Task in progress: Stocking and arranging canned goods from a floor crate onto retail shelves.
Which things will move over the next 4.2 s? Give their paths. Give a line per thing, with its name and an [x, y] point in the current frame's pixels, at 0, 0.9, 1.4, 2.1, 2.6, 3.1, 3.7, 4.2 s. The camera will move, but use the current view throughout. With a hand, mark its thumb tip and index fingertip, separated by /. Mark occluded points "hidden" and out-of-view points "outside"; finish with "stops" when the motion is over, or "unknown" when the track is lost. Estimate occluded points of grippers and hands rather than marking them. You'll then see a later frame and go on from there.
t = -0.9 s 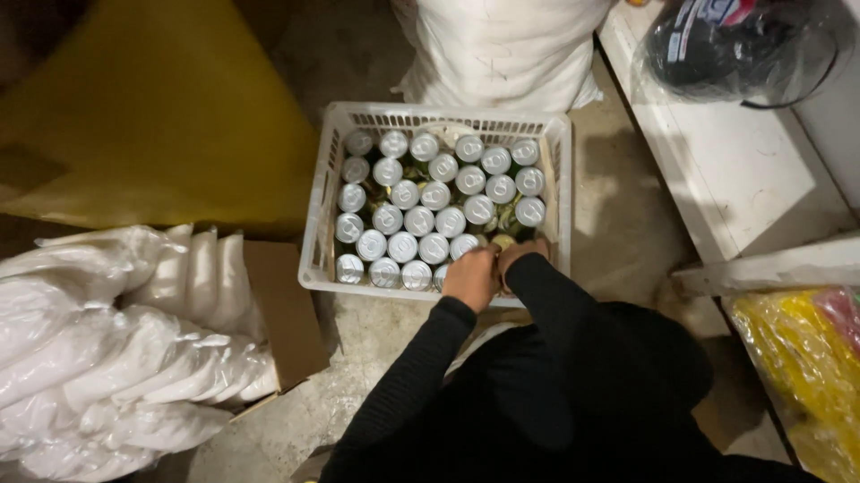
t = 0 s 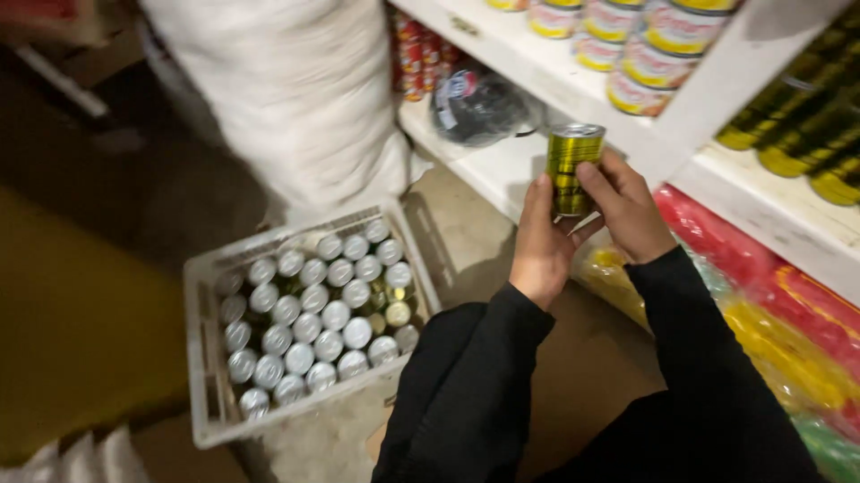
yellow-green can with silver lid: [574, 170] [581, 184] outside outside outside hidden hidden hidden
left hand: [544, 178]/[569, 169] [586, 212]/[560, 183] outside/[849, 174] outside outside outside [834, 287]/outside [458, 321]/[458, 310]
right hand: [590, 163]/[575, 154] [622, 170]/[603, 172] outside outside outside outside outside [570, 262]/[568, 244]

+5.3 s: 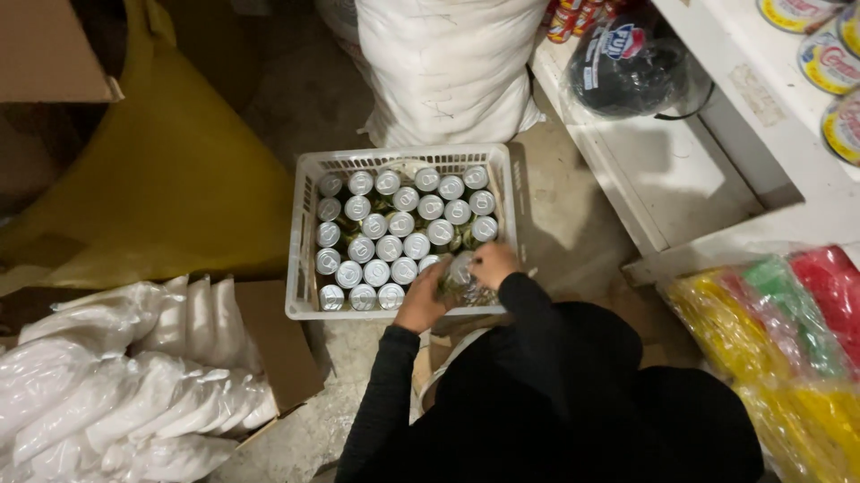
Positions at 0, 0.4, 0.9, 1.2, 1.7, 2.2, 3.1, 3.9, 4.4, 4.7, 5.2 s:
yellow-green can with silver lid: [461, 274] [554, 273] outside outside hidden outside outside hidden hidden hidden hidden
yellow-green can with silver lid: [430, 266] [430, 266] [430, 266] [430, 266] [430, 266] [430, 266] [430, 266] [430, 266] [430, 266] [430, 266] [423, 283]
left hand: [454, 295]/[449, 263] [550, 284]/[532, 245] outside outside outside outside outside outside [559, 322]/[561, 300] [431, 304]/[426, 291] [420, 292]/[415, 277]
right hand: [470, 268]/[474, 266] [576, 273]/[563, 261] [838, 413]/outside outside outside outside outside outside [545, 261]/[546, 240] [457, 275]/[447, 261] [441, 298]/[432, 264]

